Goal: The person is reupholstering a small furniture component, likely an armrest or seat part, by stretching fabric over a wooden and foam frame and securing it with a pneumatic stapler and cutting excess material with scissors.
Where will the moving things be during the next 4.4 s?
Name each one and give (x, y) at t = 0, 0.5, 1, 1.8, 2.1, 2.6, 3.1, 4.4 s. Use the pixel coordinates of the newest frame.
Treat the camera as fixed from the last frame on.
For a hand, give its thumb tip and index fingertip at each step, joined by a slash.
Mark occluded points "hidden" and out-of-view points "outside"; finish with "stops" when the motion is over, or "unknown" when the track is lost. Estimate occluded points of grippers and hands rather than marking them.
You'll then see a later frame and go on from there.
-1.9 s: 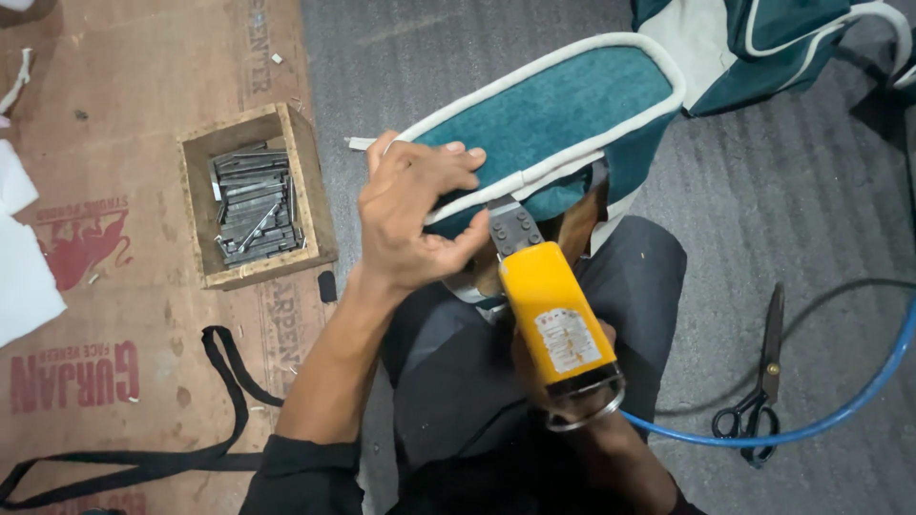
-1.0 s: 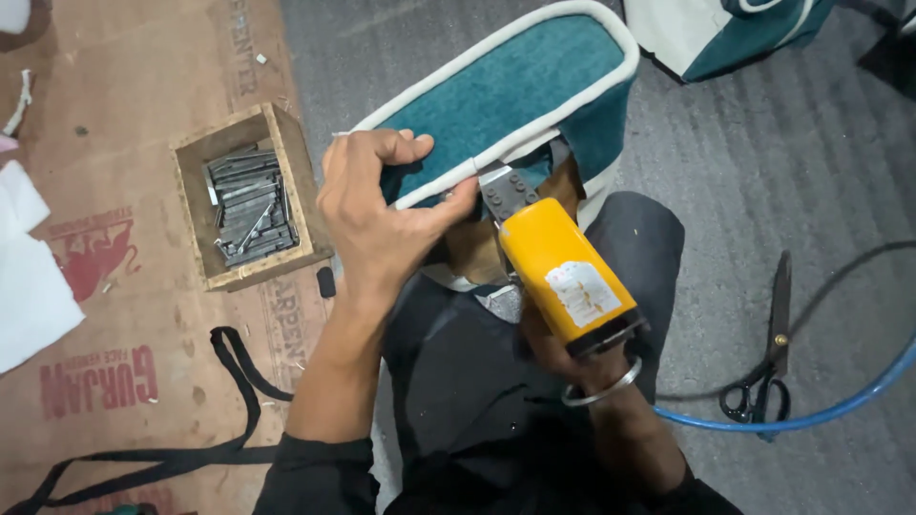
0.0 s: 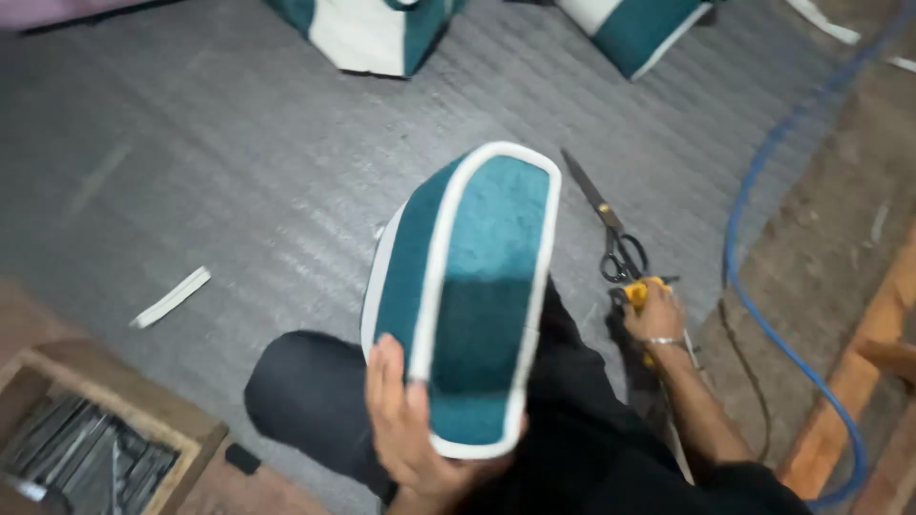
teal and white upholstered armrest: (465, 303) (341, 339) (322, 227) (357, 219) (305, 337) (315, 380) (301, 401) (272, 429)
yellow pneumatic stapler: (647, 308) hidden hidden (671, 355) stops
long white piping strip: hidden hidden outside (273, 287) (295, 272) (286, 378) (301, 384) (343, 445)
left hand: (505, 419)/(397, 385) outside/(230, 511) (348, 356)/(371, 313) (383, 374)/(285, 277) (322, 478)/(258, 420) outside (312, 513)/outside outside/(158, 467)
right hand: (625, 302)/(642, 279) (396, 153)/(383, 163) outside/(240, 371) (397, 106)/(373, 92) (268, 229)/(260, 211) (237, 341)/(232, 317) (253, 344)/(241, 322) (371, 421)/(311, 317)

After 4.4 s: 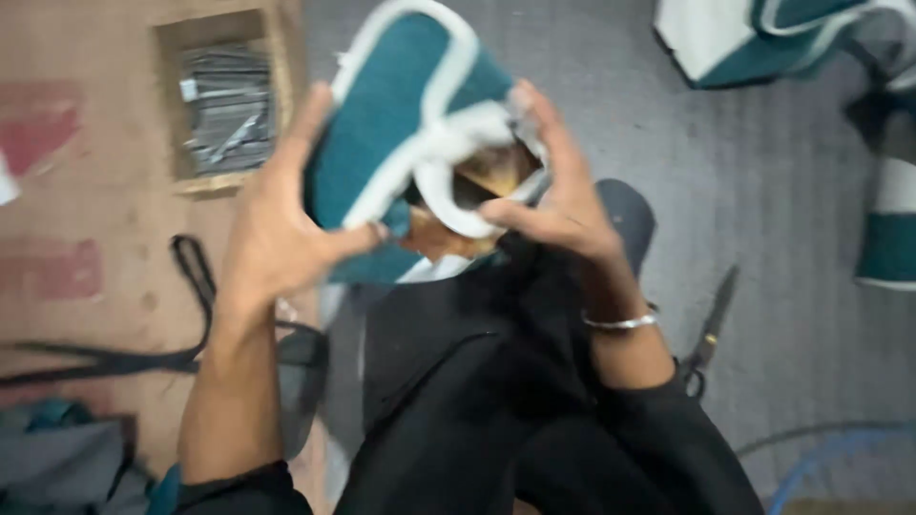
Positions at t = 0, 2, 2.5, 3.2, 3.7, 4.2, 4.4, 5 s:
teal and white upholstered armrest: (422, 150) (417, 237) (433, 204) (388, 235) (388, 216) (351, 220) (346, 222) (365, 217)
large black scissors: (708, 340) (720, 385) (609, 204) (531, 288) (576, 275) (509, 277) (493, 281) (406, 287)
long white piping strip: (451, 212) (242, 237) (304, 119) (369, 245) (369, 384) (338, 412) (344, 395) (348, 419)
left hand: (383, 239)/(329, 99) (248, 257)/(243, 252) (325, 169)/(262, 106) (317, 299)/(294, 297) (328, 322)/(324, 304) (346, 358)/(322, 337) (356, 356)/(323, 332) (353, 367)/(343, 357)
right hand: (487, 215)/(522, 102) (677, 418)/(699, 420) (601, 284)/(613, 256) (550, 342)/(547, 291) (606, 323)/(584, 282) (566, 278)/(525, 271) (556, 280)/(499, 261) (412, 245)/(438, 283)

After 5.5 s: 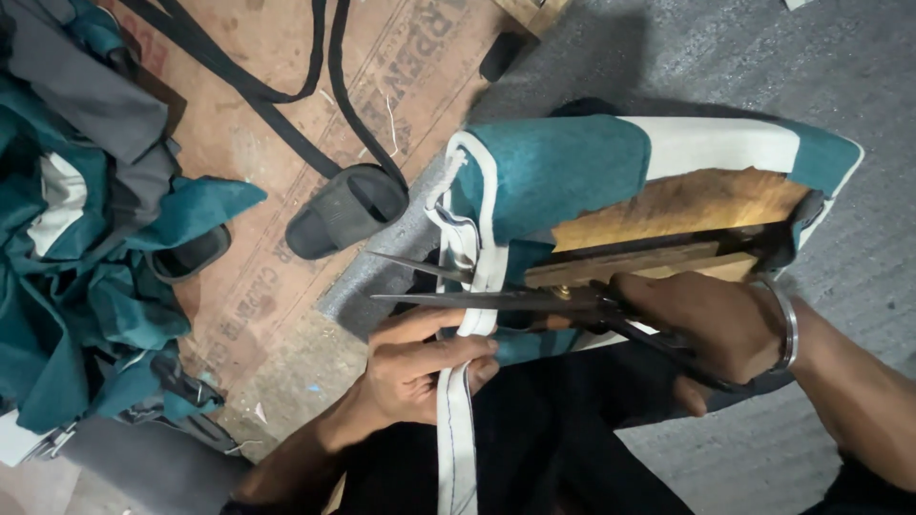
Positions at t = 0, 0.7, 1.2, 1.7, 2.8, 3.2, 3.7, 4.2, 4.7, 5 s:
teal and white upholstered armrest: (644, 232) (673, 233) (826, 267) (859, 320) (697, 206) (697, 194) (708, 191) (613, 134) (717, 197) (724, 189)
large black scissors: (565, 299) (561, 297) (723, 461) (728, 448) (728, 448) (728, 448) (728, 448) (699, 440) (700, 449) (550, 353)
long white piping strip: (455, 412) (461, 417) (703, 257) outside hidden hidden hidden hidden hidden hidden
left hand: (492, 364)/(490, 343) (487, 360)/(484, 341) (785, 302)/(785, 268) (729, 431)/(749, 397) (514, 200)/(514, 195) (509, 184)/(507, 173) (510, 167)/(501, 170) (397, 120)/(391, 114) (527, 174)/(529, 149) (531, 182)/(537, 160)
right hand: (651, 355)/(622, 317) (641, 352)/(652, 340) (675, 448)/(677, 460) (751, 496)/(742, 488) (524, 206)/(517, 208) (528, 200)/(523, 205) (541, 201)/(545, 209) (650, 449)/(656, 459) (661, 470)/(653, 457) (652, 469)/(577, 417)

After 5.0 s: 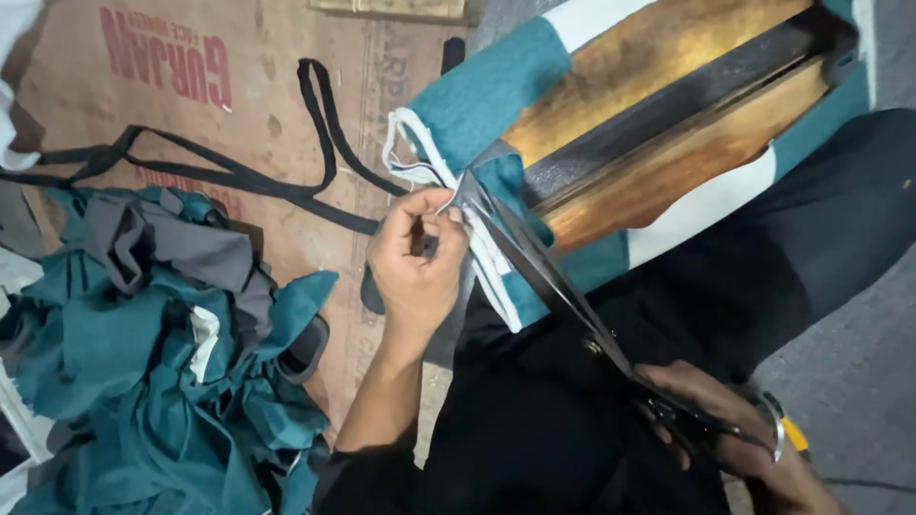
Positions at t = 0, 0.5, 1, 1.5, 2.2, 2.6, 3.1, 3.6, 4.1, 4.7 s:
teal and white upholstered armrest: (637, 122) (635, 134) (630, 135) (630, 138) (642, 141) (647, 148) (624, 139) (629, 147) (631, 147) (604, 142)
large black scissors: (598, 343) (599, 346) (588, 343) (845, 305) (892, 312) (892, 312) (892, 312) (892, 312) (892, 312) (912, 306)
left hand: (451, 215)/(446, 195) (454, 220)/(447, 201) (451, 224)/(435, 203) (448, 222)/(441, 196) (448, 216)/(444, 215) (429, 211)/(428, 215) (429, 192)/(414, 198) (416, 187)/(417, 184) (440, 208)/(440, 191) (444, 220)/(428, 194)
right hand: (754, 435)/(654, 400) (746, 422)/(647, 379) (721, 424)/(658, 423) (801, 431)/(786, 383) (500, 220)/(518, 228) (472, 226)/(482, 234) (465, 213)/(480, 219) (468, 204)/(477, 203) (482, 209)/(481, 204) (835, 328)/(874, 349)

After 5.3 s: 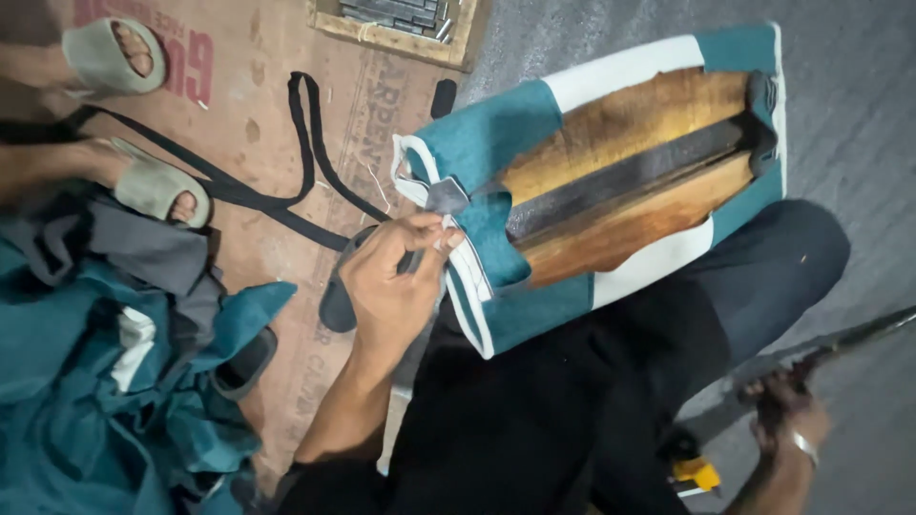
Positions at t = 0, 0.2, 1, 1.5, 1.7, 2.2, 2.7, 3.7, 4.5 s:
teal and white upholstered armrest: (601, 179) (598, 184) (608, 181) (605, 181) (584, 187) (559, 158) (562, 165) (579, 161) (593, 165)
large black scissors: (827, 352) (868, 380) (531, 282) (520, 264) (726, 269) (782, 375) (763, 400) stops
short white piping end with exposed cord: (405, 183) (405, 183) (405, 183) (405, 183) (405, 183) (363, 192) (528, 211) (504, 301) (453, 202)
left hand: (450, 228)/(428, 232) (447, 238)/(425, 240) (434, 264)/(419, 269) (430, 259)/(412, 263) (274, 259)/(243, 240) (388, 209)/(375, 197) (404, 207)/(400, 176) (433, 237)/(422, 253) (430, 246)/(437, 248)
right hand: (781, 385)/(784, 390) (817, 443)/(806, 423) (611, 284)/(609, 320) (630, 310)/(627, 297) (726, 340)/(724, 316) (748, 359)/(777, 358) (467, 227)/(465, 225) (469, 274)/(472, 267) (443, 243)/(450, 245)

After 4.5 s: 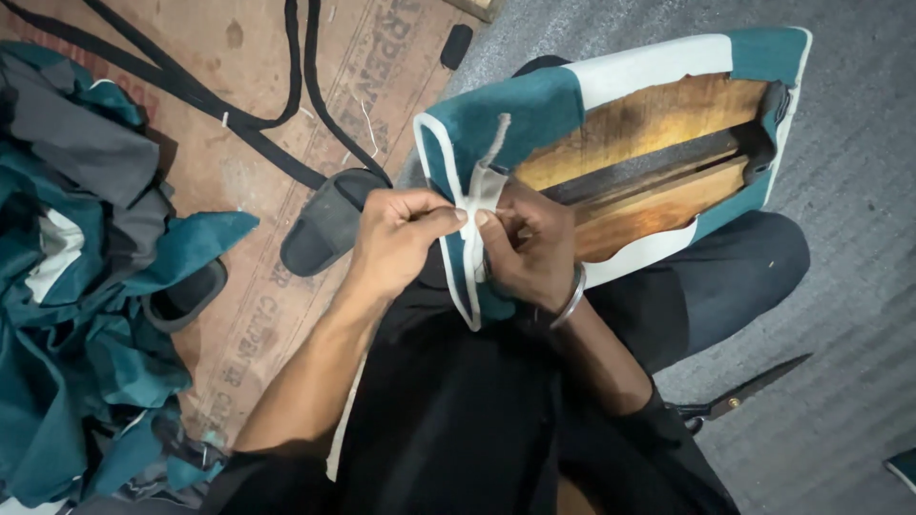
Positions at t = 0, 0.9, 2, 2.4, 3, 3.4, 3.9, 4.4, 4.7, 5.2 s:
teal and white upholstered armrest: (608, 169) (587, 154) (614, 153) (606, 136) (596, 140) (578, 154) (600, 163) (607, 154) (611, 154) (620, 156)
large black scissors: (730, 402) (730, 402) (725, 400) (634, 309) (574, 247) (570, 256) (740, 409) (780, 396) stops
short white piping end with exposed cord: (488, 172) (533, 183) (597, 173) (581, 165) (581, 184) (859, 71) stops
left hand: (457, 212)/(463, 216) (479, 216)/(480, 199) (521, 182)/(526, 175) (517, 181)/(520, 172) (508, 210)/(523, 189) (486, 209)/(468, 184) (492, 207)/(504, 170) (484, 192)/(481, 176) (491, 179)/(477, 169) (486, 201)/(486, 193)
right hand: (478, 210)/(483, 214) (495, 202)/(495, 194) (672, 417)/(677, 420) (608, 384)/(645, 340) (561, 351)/(604, 290) (593, 332)/(619, 320) (706, 406)/(725, 423) (505, 212)/(524, 191) (500, 210)/(514, 199) (501, 201)/(507, 195)

